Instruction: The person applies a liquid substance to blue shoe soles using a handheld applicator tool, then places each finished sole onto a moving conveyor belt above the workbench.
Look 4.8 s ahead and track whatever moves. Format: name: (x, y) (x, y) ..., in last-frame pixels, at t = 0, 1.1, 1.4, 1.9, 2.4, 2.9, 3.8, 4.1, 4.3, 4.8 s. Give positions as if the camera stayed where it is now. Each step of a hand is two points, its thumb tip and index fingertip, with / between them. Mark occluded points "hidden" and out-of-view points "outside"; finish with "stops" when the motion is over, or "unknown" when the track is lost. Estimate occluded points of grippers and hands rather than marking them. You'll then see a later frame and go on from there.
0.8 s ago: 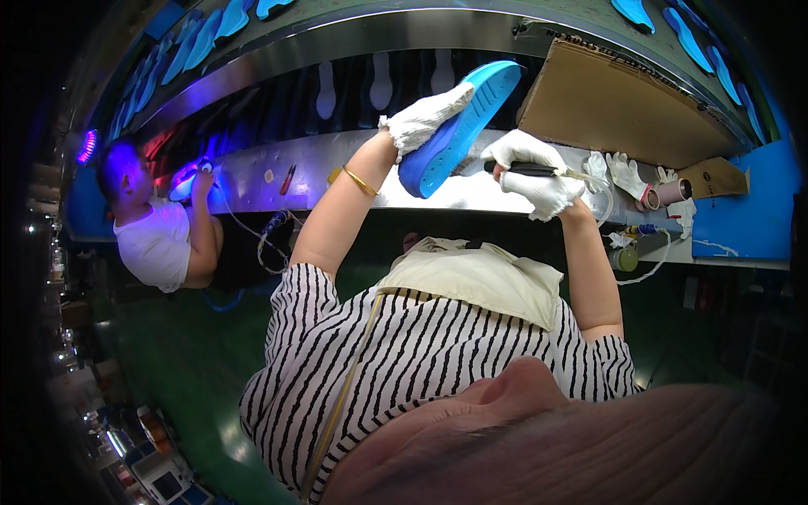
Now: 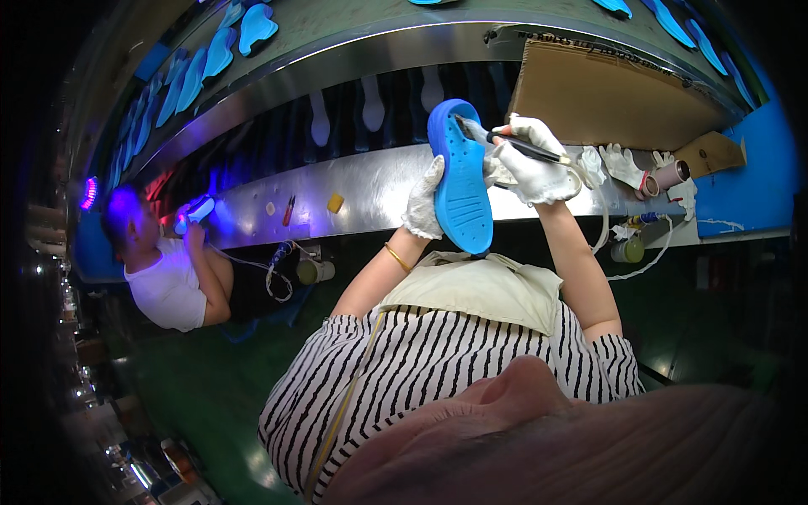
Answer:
blue shoe sole: (462, 177) (422, 139) (435, 127) (425, 107) (434, 106) (471, 116) (482, 147) (475, 151) (467, 146) outside
black applicator brush with hose: (515, 145) (476, 203) (507, 168) (485, 194) (491, 182) (490, 186) (519, 154) (534, 126) (527, 151) (574, 172)
left hand: (431, 152)/(470, 146) (373, 122)/(429, 108) (368, 137)/(447, 111) (370, 126)/(439, 99) (377, 108)/(449, 97) (419, 90)/(471, 107) (445, 113)/(492, 137) (434, 121)/(484, 140) (427, 121)/(467, 127) outside
right hand: (497, 145)/(504, 131) (465, 207)/(465, 195) (491, 171)/(493, 160) (474, 196)/(476, 185) (479, 194)/(480, 184) (479, 196)/(477, 185) (514, 159)/(513, 148) (536, 137)/(539, 127) (522, 163)/(518, 154) (562, 177)/(570, 169)

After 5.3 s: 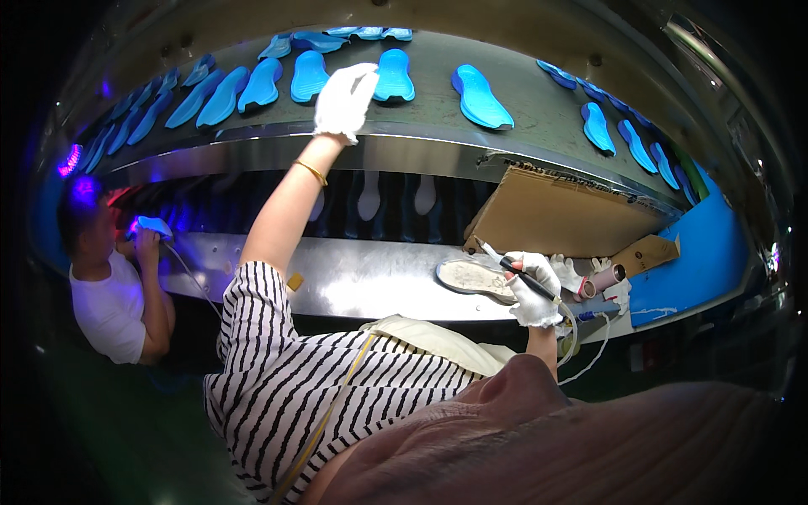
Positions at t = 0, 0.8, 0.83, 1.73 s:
black applicator brush with hose: (520, 273) (497, 259) (497, 261) (459, 262)
blue shoe sole: (308, 76) (338, 222) (345, 243) (428, 280)
left hand: (372, 84)/(371, 69) (265, 134)/(286, 170) (283, 141)/(298, 184) (385, 234)/(425, 229)
right hand: (507, 276)/(513, 266) (484, 263)/(491, 251) (484, 264)/(490, 251) (445, 265)/(449, 250)

